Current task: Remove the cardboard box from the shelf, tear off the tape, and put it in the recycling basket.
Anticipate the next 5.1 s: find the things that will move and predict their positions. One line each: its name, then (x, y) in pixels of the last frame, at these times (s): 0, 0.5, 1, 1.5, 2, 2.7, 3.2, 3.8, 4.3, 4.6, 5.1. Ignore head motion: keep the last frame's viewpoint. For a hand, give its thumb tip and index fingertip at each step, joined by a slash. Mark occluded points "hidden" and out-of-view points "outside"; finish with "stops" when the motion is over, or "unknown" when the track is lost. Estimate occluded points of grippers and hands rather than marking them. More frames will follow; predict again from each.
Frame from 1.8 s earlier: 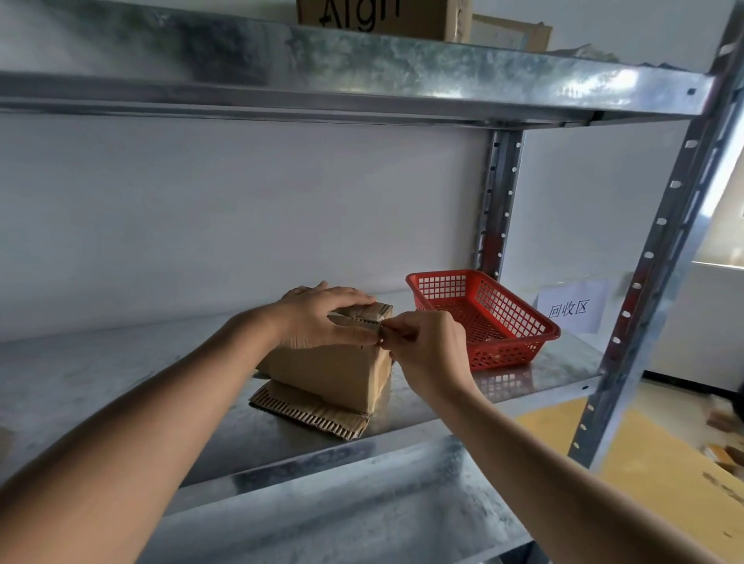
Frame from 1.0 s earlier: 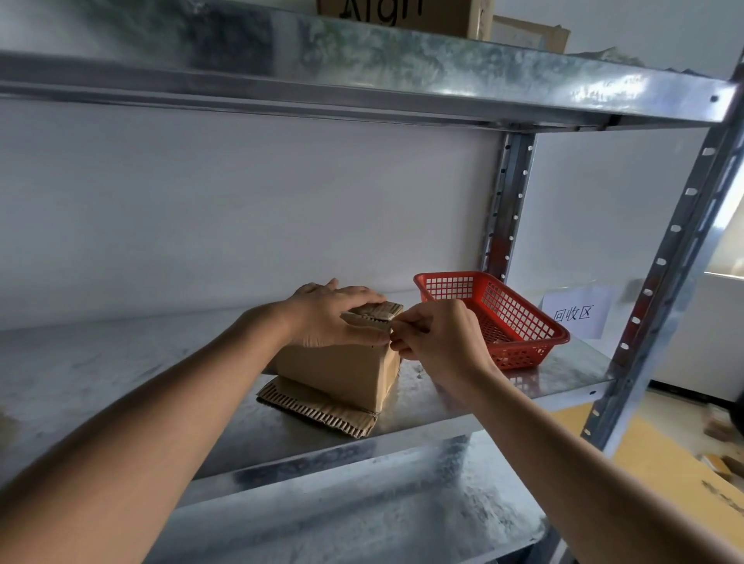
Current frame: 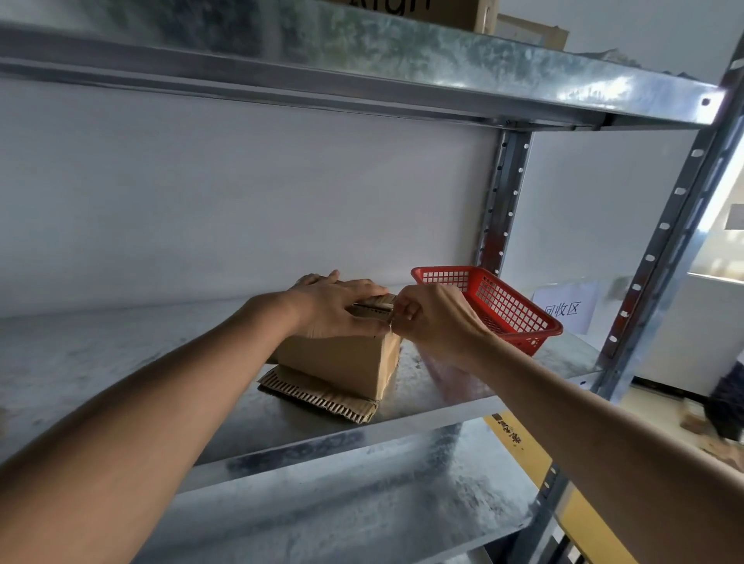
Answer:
cardboard box with white shipping label: (338, 356) (339, 355) (341, 354) (339, 355) (337, 354) (341, 353) (308, 363) (311, 363) stops
strip of clear packing tape: hidden hidden hidden hidden hidden hidden (345, 291) (381, 274) (368, 243) (316, 284) (335, 277)
left hand: (396, 324)/(393, 292) (395, 323)/(393, 292) (391, 320)/(392, 288) (390, 325)/(392, 291) (389, 324)/(393, 293) (379, 312)/(369, 274) (342, 300)/(314, 305) (353, 339)/(323, 288) (333, 330)/(336, 282) (331, 328)/(337, 284) (331, 327)/(333, 293)
right hand: (394, 321)/(395, 317) (397, 335)/(399, 317) (391, 326)/(389, 331) (399, 324)/(403, 309) (401, 324)/(399, 309) (394, 287)/(385, 291) (373, 301)/(360, 291) (406, 254)/(419, 258) (398, 227)/(394, 220) (323, 284)/(319, 273) (344, 271)/(346, 268)

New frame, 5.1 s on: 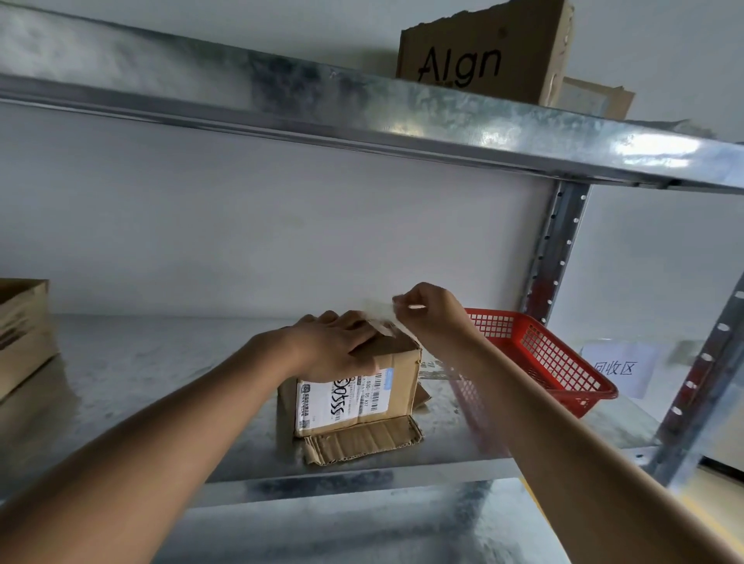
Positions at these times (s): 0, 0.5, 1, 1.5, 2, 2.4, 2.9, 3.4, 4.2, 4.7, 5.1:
cardboard box with white shipping label: (353, 390) (350, 389) (345, 385) (345, 385) (339, 370) (339, 373) (342, 371) (392, 380) (436, 383) stops
strip of clear packing tape: (384, 313) (399, 316) hidden hidden hidden (385, 354) (409, 353) (494, 351) (515, 359) (501, 378) (497, 380)
left hand: (375, 361)/(379, 327) (375, 362)/(383, 319) (366, 365)/(382, 323) (364, 364)/(382, 322) (343, 347)/(383, 325) (382, 350)/(382, 325) (398, 340)/(387, 324) (453, 349)/(428, 327) (495, 349)/(460, 323) stops
right hand: (392, 307)/(395, 304) (410, 308)/(395, 301) (416, 350)/(407, 333) (425, 360)/(407, 348) (392, 359)/(398, 349) (393, 356)/(392, 352) (425, 356)/(421, 346) (512, 335)/(506, 344) (516, 368)/(524, 360) (519, 373)/(505, 373) (507, 368)/(511, 376)

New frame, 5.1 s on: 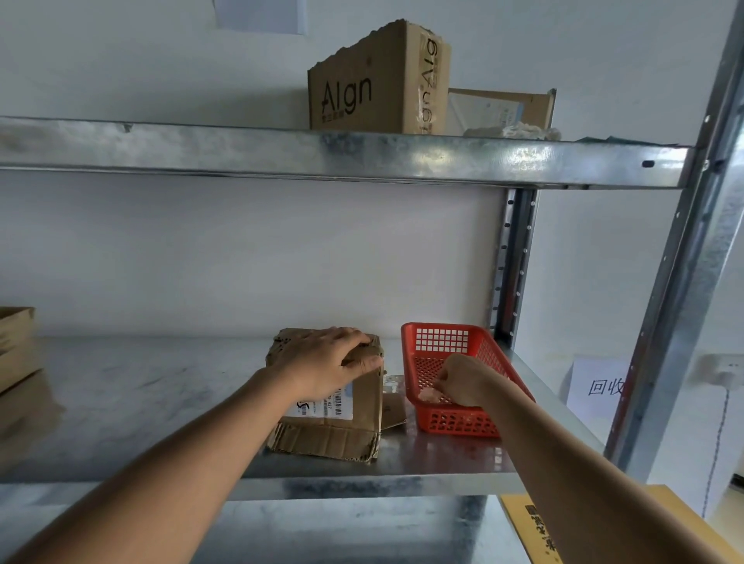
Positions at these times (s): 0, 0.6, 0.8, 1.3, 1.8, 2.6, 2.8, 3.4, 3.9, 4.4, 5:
cardboard box with white shipping label: (329, 393) (328, 392) (328, 393) (327, 394) (325, 391) (318, 383) (319, 377) (302, 357) (307, 351) (288, 354) (275, 368)
strip of clear packing tape: (429, 395) (435, 359) (431, 371) (423, 371) hidden hidden hidden hidden hidden hidden (425, 379)
left hand: (380, 357)/(369, 336) (380, 357)/(367, 336) (379, 357)/(368, 336) (380, 360)/(368, 339) (319, 346)/(322, 344) (300, 357)/(311, 323) (298, 361)/(311, 310) (252, 314)/(252, 303) (273, 377)/(252, 298) (254, 324)/(199, 272) (242, 328)/(237, 305)
right hand: (439, 383)/(444, 391) (435, 366)/(426, 353) (436, 369)/(421, 350) (416, 335)/(416, 333) (352, 374)/(364, 351) (348, 324)/(348, 345) (340, 358)/(355, 322) (344, 314)/(342, 294) (390, 303)/(376, 281) (380, 279)/(364, 275) (290, 353)/(327, 307)

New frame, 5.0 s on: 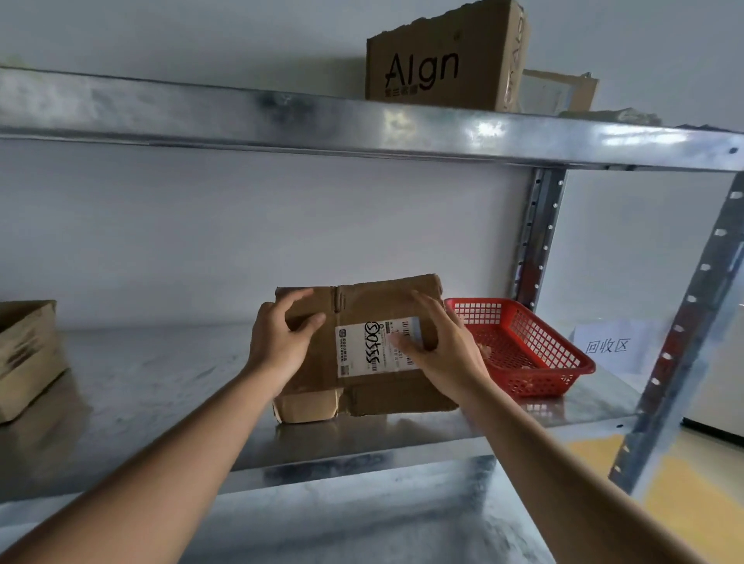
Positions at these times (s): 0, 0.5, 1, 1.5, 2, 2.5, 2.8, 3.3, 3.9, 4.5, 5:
cardboard box with white shipping label: (365, 349) (390, 360) (562, 451) outside outside outside (728, 473) (667, 460) (597, 464) (591, 471) (591, 471)
left hand: (321, 312)/(309, 289) (350, 341)/(328, 293) (528, 434)/(495, 370) outside outside outside/(739, 439) (714, 438)/(689, 413) (660, 428)/(634, 409) (596, 447)/(575, 431) (601, 468)/(584, 446) (609, 475)/(590, 451)
right hand: (389, 333)/(413, 287) (435, 362)/(470, 307) (680, 486)/(704, 412) outside outside outside outside (704, 439)/(693, 420) (625, 443)/(620, 428) (614, 459)/(601, 446) (617, 471)/(601, 445)

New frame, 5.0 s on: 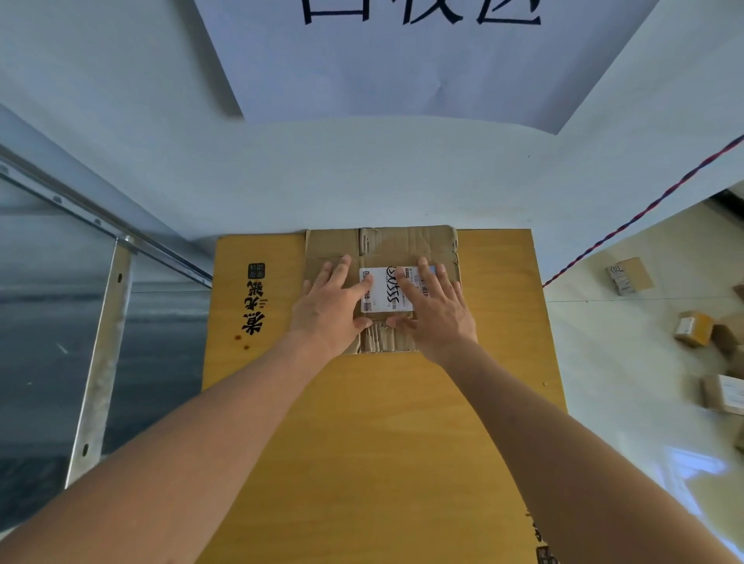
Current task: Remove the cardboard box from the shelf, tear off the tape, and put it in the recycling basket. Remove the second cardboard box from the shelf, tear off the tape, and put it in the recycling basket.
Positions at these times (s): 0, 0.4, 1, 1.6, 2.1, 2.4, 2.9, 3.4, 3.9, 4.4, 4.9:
left hand: (369, 319)/(370, 271) (360, 293)/(367, 248) (372, 459)/(358, 329) unknown
right hand: (389, 316)/(402, 263) (396, 290)/(401, 261) outside/(478, 372) unknown

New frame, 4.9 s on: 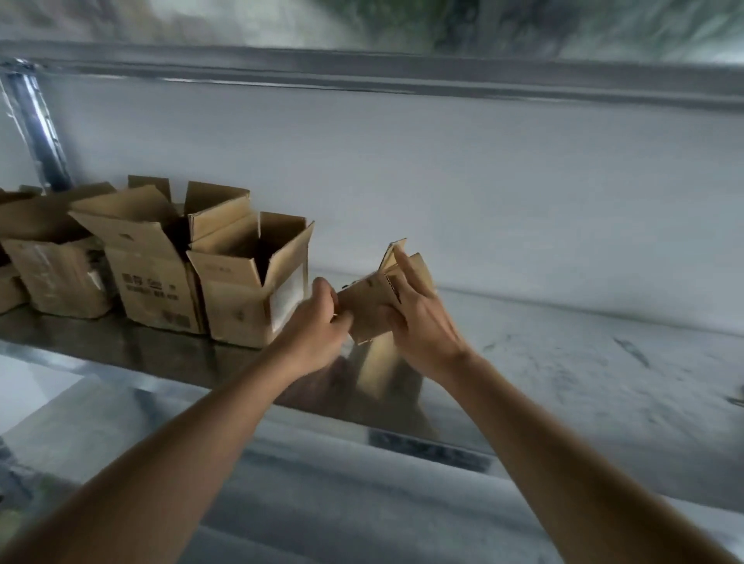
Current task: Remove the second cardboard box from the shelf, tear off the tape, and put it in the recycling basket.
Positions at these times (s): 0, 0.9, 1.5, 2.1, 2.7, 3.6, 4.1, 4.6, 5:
small brown cardboard box: (379, 298) (617, 333) (661, 388) (695, 435) (667, 416) (656, 410) (672, 412) (686, 413) (694, 413)
left hand: (350, 308)/(338, 302) (669, 333)/(636, 288) (734, 401)/(740, 369) outside (743, 420)/(735, 380) (718, 438)/(712, 377) (736, 440)/(718, 378) (741, 433)/(700, 401) (737, 451)/outside
right hand: (391, 306)/(380, 279) (741, 357)/(720, 358) outside outside outside outside outside outside outside

